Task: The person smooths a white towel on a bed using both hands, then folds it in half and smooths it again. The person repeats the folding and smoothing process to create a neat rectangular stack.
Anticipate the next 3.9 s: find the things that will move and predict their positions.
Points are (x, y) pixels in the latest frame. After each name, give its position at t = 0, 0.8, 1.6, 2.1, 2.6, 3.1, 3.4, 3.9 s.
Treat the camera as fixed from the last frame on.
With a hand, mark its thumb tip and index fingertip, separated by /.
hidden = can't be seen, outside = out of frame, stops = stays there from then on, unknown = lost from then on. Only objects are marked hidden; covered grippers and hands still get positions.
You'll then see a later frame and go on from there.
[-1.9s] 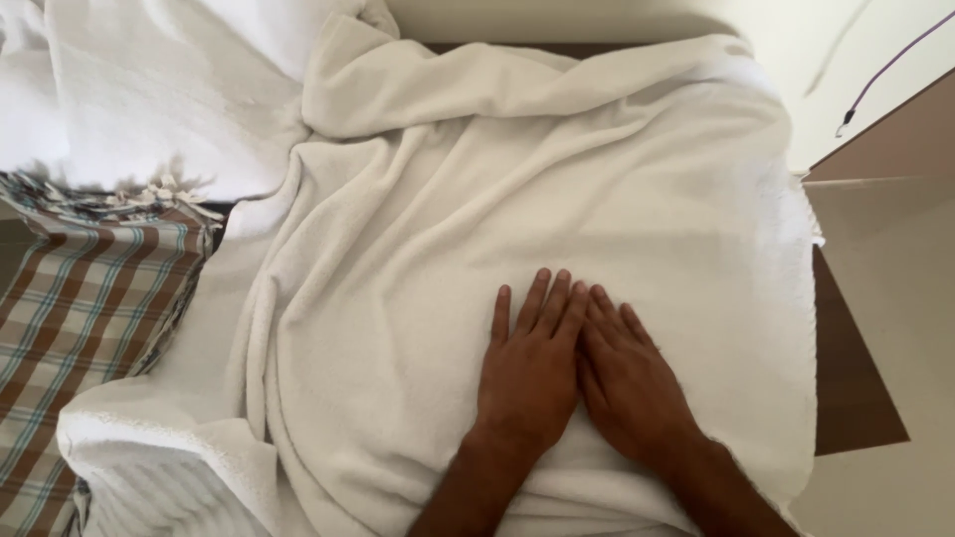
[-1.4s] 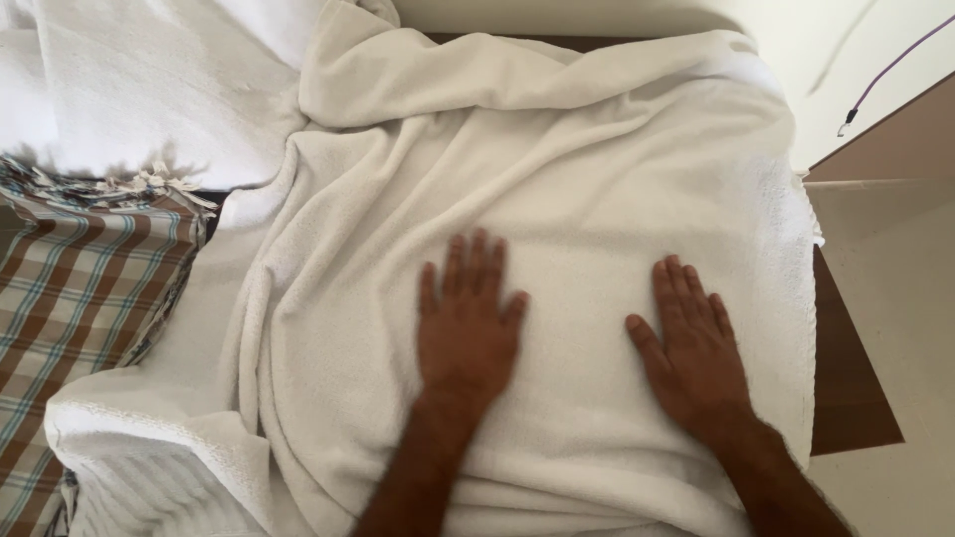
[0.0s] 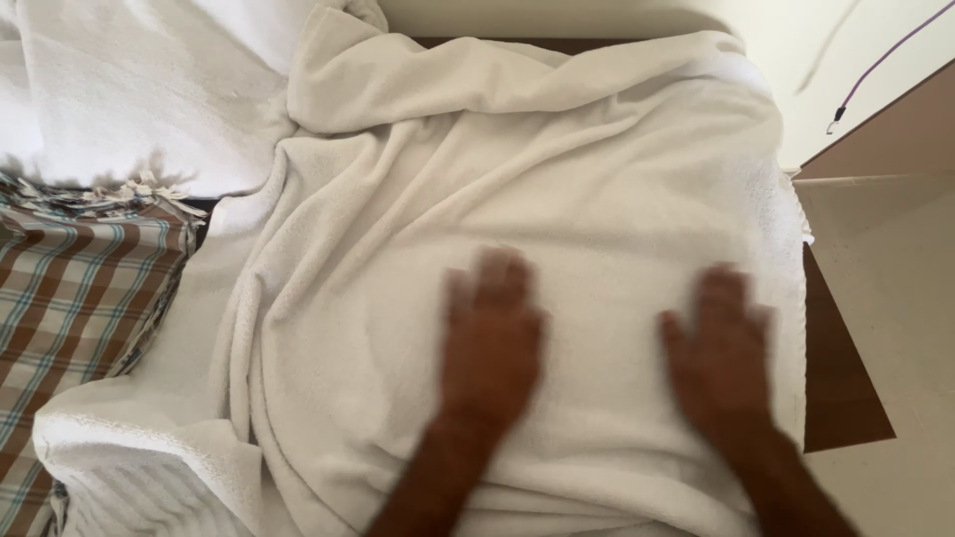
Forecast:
large white towel: (503, 264) (509, 268) (507, 267) (507, 281) (511, 291) (507, 287) (490, 280) (499, 278)
left hand: (545, 312)/(522, 260) (511, 296)/(473, 243) (515, 296)/(438, 227) (522, 344)/(440, 254) (527, 372)/(427, 260) (536, 384)/(462, 264) (587, 316)/(572, 256) (558, 291)/(534, 224)
right hand: (668, 316)/(713, 268) (668, 321)/(705, 276) (697, 315)/(751, 281) (693, 352)/(763, 319) (684, 419)/(783, 386) (699, 392)/(773, 431) (603, 320)/(623, 256) (658, 279)/(705, 228)

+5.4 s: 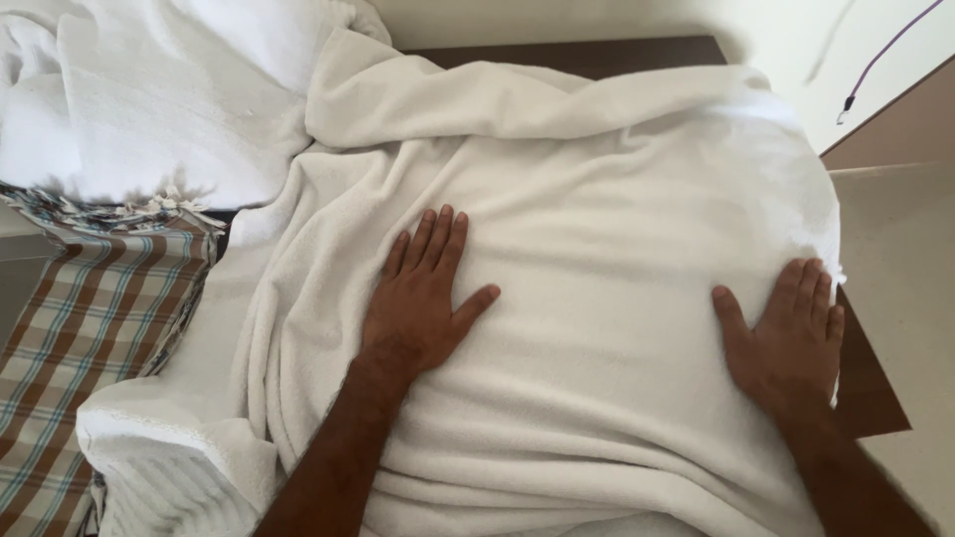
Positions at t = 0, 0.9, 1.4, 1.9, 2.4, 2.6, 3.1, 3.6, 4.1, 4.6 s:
large white towel: (530, 288) (526, 310) (513, 300) (519, 304) (520, 306) (523, 305) (512, 299) (523, 299) (520, 309) (492, 299)
left hand: (498, 290)/(458, 215) (493, 312)/(455, 243) (632, 286)/(632, 228) (579, 257)/(572, 198) (522, 245)/(505, 188) (520, 248)/(502, 190) (566, 270)/(563, 215) (499, 277)/(471, 218) (453, 301)/(400, 249) (443, 305)/(407, 254)
right hand: (719, 292)/(805, 261) (726, 324)/(818, 295) (637, 303)/(665, 245) (733, 291)/(781, 251) (759, 293)/(814, 259) (767, 293)/(829, 262) (572, 273)/(578, 218) (694, 248)/(734, 210) (736, 267)/(791, 240) (449, 288)/(434, 250)

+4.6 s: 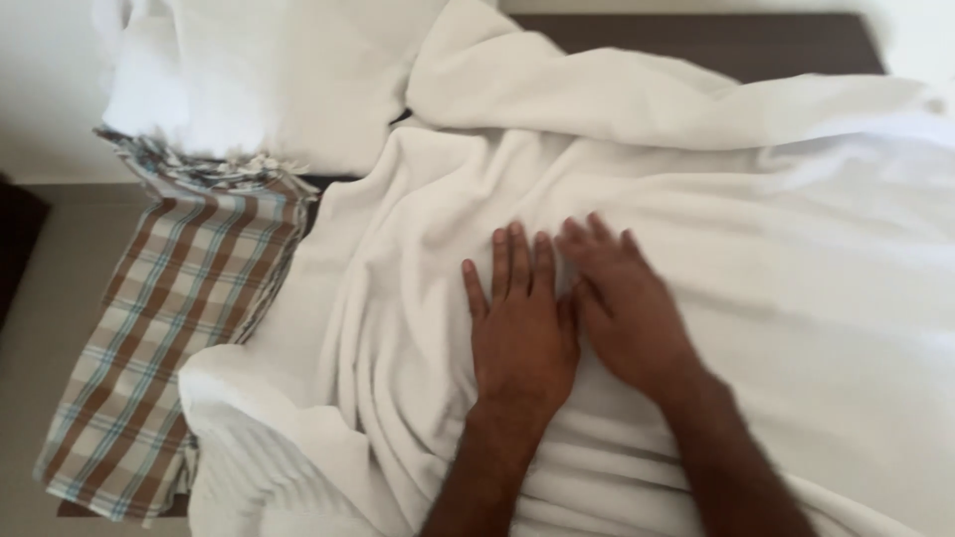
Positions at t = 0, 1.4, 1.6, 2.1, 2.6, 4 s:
large white towel: (627, 298) (624, 306) (621, 303) (622, 304) (664, 307) (641, 316)
left hand: (570, 296)/(538, 237) (500, 250)/(461, 199) (505, 250)/(460, 198) (596, 302)/(587, 277) (648, 322)/(633, 294) (539, 385)/(412, 271)
right hand: (579, 280)/(566, 236) (699, 251)/(796, 213) (700, 256)/(808, 224) (638, 259)/(645, 249) (760, 264)/(771, 265) (608, 243)/(649, 185)

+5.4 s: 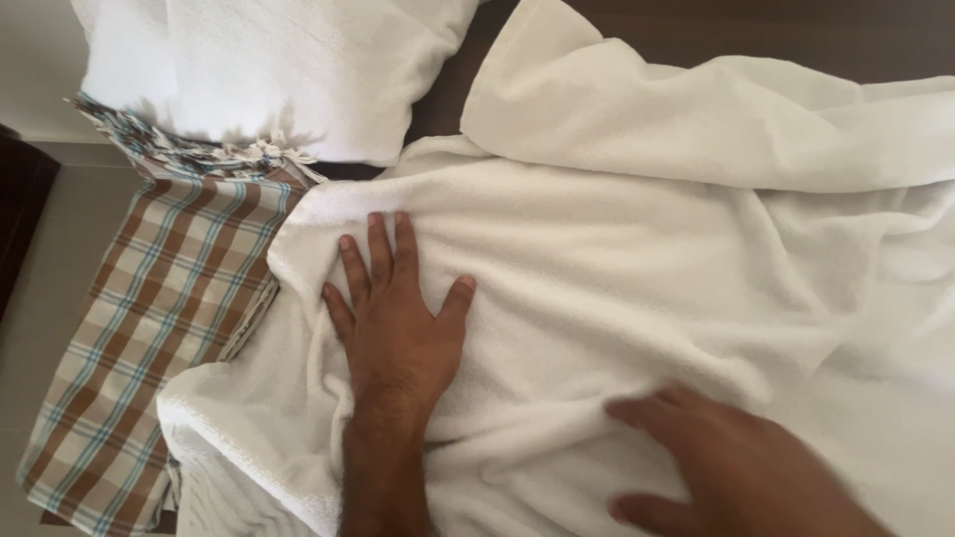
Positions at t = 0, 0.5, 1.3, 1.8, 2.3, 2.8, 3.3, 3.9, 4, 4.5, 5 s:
large white towel: (657, 343) (652, 342) (645, 368) (632, 375) (637, 375) (632, 370) (625, 368) (638, 381) (639, 377) (624, 379) (624, 400)
left hand: (471, 282)/(396, 211) (470, 279)/(396, 209) (456, 297)/(370, 229) (519, 333)/(431, 270) (486, 374)/(387, 313) (518, 294)/(474, 230) (429, 251)/(355, 201) (531, 324)/(484, 260) (506, 321)/(451, 258) (400, 319)/(324, 271) (555, 431)/(539, 356)
right hand: (623, 508)/(636, 437) (579, 513)/(602, 427) outside (576, 344)/(596, 264) (646, 288)/(707, 228) (570, 335)/(630, 262) (662, 296)/(726, 241) (549, 362)/(585, 289) (556, 360)/(603, 287) (640, 357)/(711, 302) (566, 436)/(595, 361)

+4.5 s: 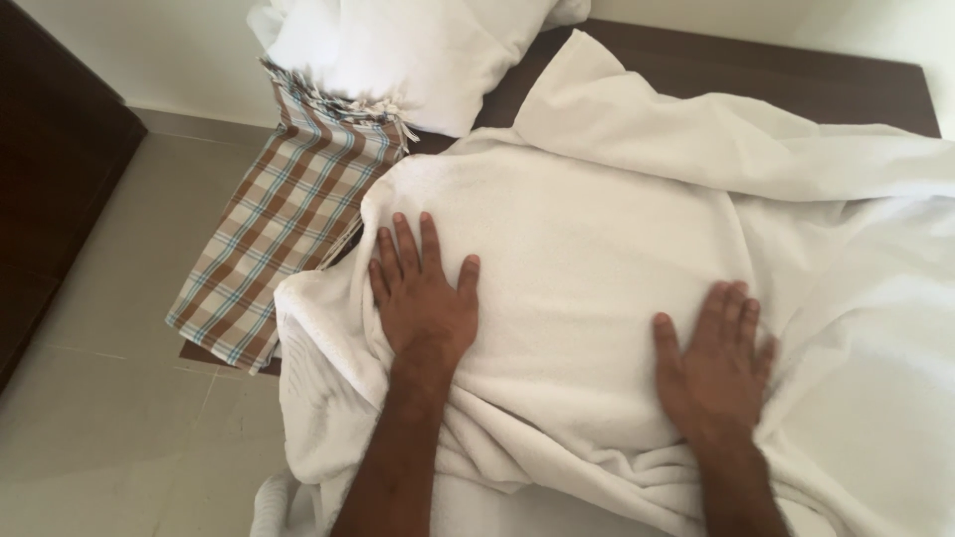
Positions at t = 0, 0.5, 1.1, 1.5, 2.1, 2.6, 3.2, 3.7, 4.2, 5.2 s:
large white towel: (645, 328) (643, 341) (630, 344) (638, 347) (632, 348) (627, 325) (621, 336) (616, 316) (620, 314) (607, 307)
left hand: (475, 258)/(423, 214) (585, 358)/(579, 298) (476, 283)/(435, 224) (458, 288)/(417, 234) (468, 318)/(416, 264) (475, 306)/(459, 245) (457, 329)/(433, 264) (463, 394)/(406, 270) (435, 314)/(392, 245) (433, 296)/(366, 234)
right hand: (660, 318)/(723, 283) (592, 365)/(623, 313) (601, 355)/(662, 311) (646, 348)/(715, 311) (644, 364)/(726, 320) (523, 313)/(543, 247) (549, 277)/(581, 217) (538, 299)/(576, 236) (444, 279)/(444, 223) (429, 204)/(449, 158)

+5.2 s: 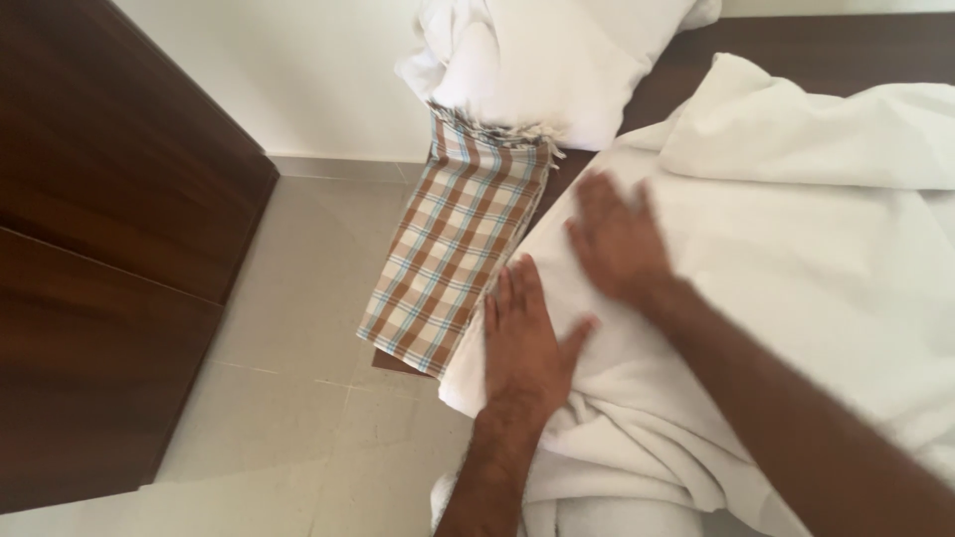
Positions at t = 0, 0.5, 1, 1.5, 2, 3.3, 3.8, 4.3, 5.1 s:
large white towel: (791, 325) (793, 318) (805, 326) (810, 339) (808, 340) (811, 354) (836, 355) (781, 351) (792, 364)
left hand: (596, 319)/(523, 260) (575, 305)/(535, 255) (559, 299)/(531, 257) (550, 298)/(522, 255) (537, 305)/(514, 258) (595, 283)/(571, 231) (737, 287)/(705, 227) (679, 297)/(641, 239) (625, 293)/(586, 243)
right hand: (572, 226)/(587, 180) (566, 220)/(592, 166) (562, 288)/(562, 229) (692, 304)/(724, 244) (749, 333)/(807, 280) (677, 445)/(636, 399) (779, 348)/(764, 329) (812, 341)/(890, 299) (890, 363)/outside

